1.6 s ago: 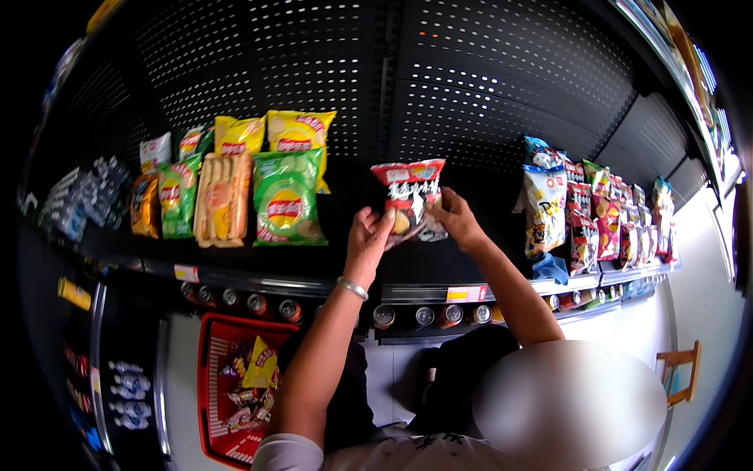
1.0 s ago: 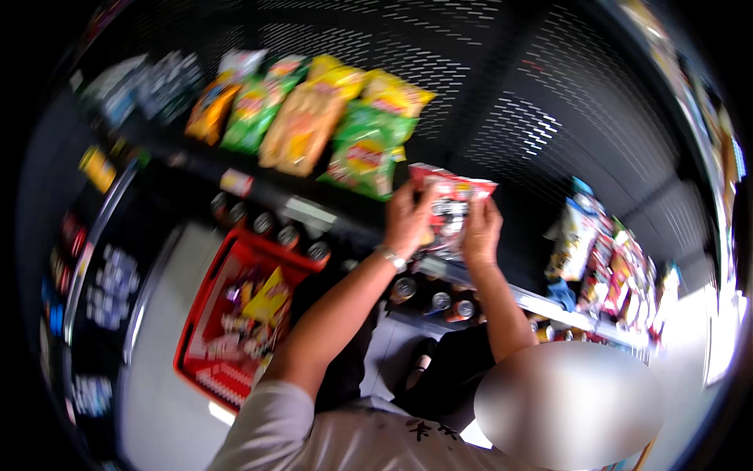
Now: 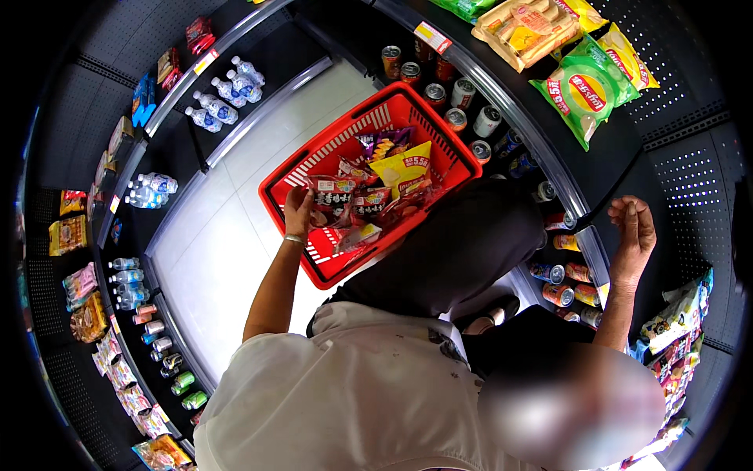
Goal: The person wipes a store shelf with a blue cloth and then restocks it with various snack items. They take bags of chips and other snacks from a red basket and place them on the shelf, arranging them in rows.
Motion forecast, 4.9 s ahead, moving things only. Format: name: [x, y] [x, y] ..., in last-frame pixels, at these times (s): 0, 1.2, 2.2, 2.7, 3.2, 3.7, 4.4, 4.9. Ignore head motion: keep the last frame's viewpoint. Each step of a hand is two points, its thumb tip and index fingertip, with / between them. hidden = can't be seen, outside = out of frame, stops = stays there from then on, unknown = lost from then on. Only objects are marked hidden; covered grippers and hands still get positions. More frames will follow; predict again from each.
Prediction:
blue cloth: [637, 351] [637, 351] [633, 282] [622, 250] [661, 279] [630, 278] [665, 254] [621, 175]
left hand: [309, 188]/[305, 186] [522, 131]/[537, 122] [641, 260]/[637, 257] [641, 242]/[634, 232] [624, 265]/[624, 256] [593, 321]/[598, 317] [582, 325]/[594, 321] [580, 319]/[588, 321]
right hand: [633, 205]/[623, 199] [654, 269]/[665, 264] [655, 288]/[651, 275] [646, 261]/[635, 248] [669, 290]/[677, 286] [628, 286]/[639, 280] [661, 247]/[670, 257] [601, 176]/[619, 162]

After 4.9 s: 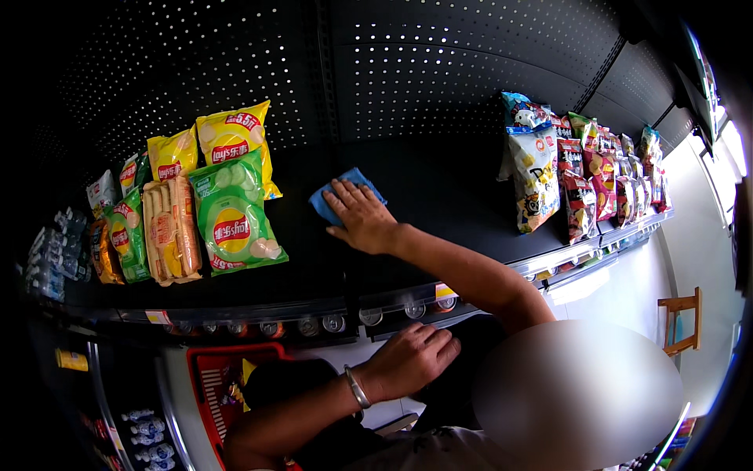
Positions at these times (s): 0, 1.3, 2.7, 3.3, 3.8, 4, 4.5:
blue cloth: [345, 195] [319, 161] [357, 240] [461, 233] [465, 217] [470, 179] [461, 149]
left hand: [442, 357]/[451, 345] [447, 372]/[448, 363] [432, 347]/[434, 342] [428, 350]/[428, 348] [422, 357]/[425, 355] [418, 354]/[421, 351] [421, 357]/[431, 351]
right hand: [333, 226]/[331, 190] [296, 185]/[302, 158] [354, 272]/[347, 235] [450, 264]/[445, 230] [444, 245]/[445, 210] [443, 197]/[451, 170] [438, 164]/[450, 144]

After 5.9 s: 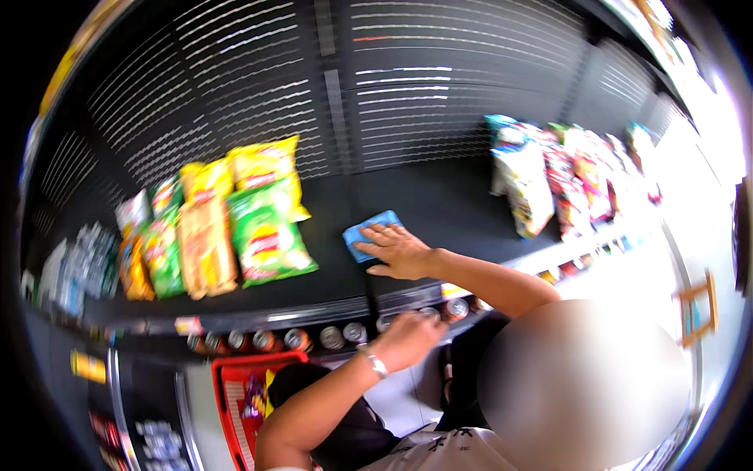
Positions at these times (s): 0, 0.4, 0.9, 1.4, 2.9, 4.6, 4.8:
blue cloth: [372, 234] [455, 226] [462, 226] [462, 226] [500, 220] [507, 237] [507, 237]
white chip bag with blue top: [526, 188] [526, 188] [529, 172] [530, 165] [536, 181] stops
left hand: [430, 339]/[434, 332] [424, 338]/[427, 329] [424, 337]/[429, 327] [424, 337]/[430, 328] [249, 394]/[239, 387] [357, 225]/[339, 219] [356, 217]/[338, 209]
right hand: [371, 270]/[359, 242] [461, 230]/[469, 195] [515, 198]/[553, 179] [520, 181]/[554, 167] [506, 225]/[507, 205] [366, 228]/[375, 213] [367, 223]/[377, 207]

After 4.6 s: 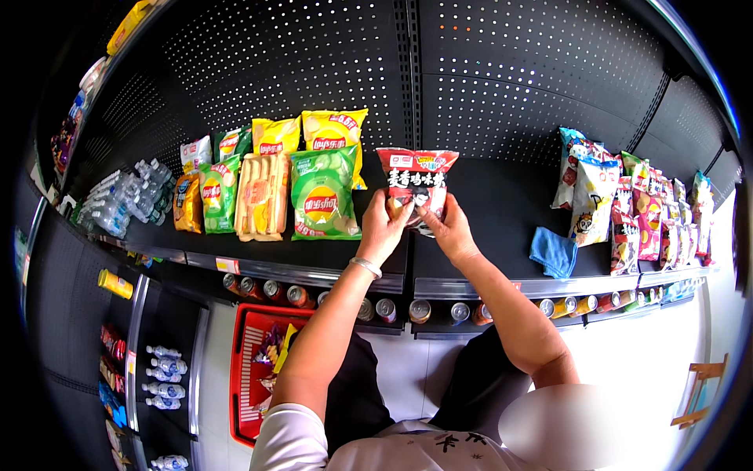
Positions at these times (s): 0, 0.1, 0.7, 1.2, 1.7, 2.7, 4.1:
red and black snack bag: [415, 186] [417, 178] [410, 156] [400, 150] stops
white and pink snack bag: hidden hidden hidden hidden hidden [268, 402] [323, 258]
left hand: [411, 202]/[396, 193] [412, 195]/[397, 184] [401, 192]/[384, 168] [398, 191]/[379, 171] [399, 197]/[378, 171] [300, 407]/[285, 395] [292, 260]/[292, 246]
right hand: [419, 208]/[431, 195] [422, 203]/[436, 190] [419, 183]/[430, 171] [410, 188]/[422, 168] [420, 189]/[433, 161] [443, 213]/[439, 189] [382, 271]/[387, 226]

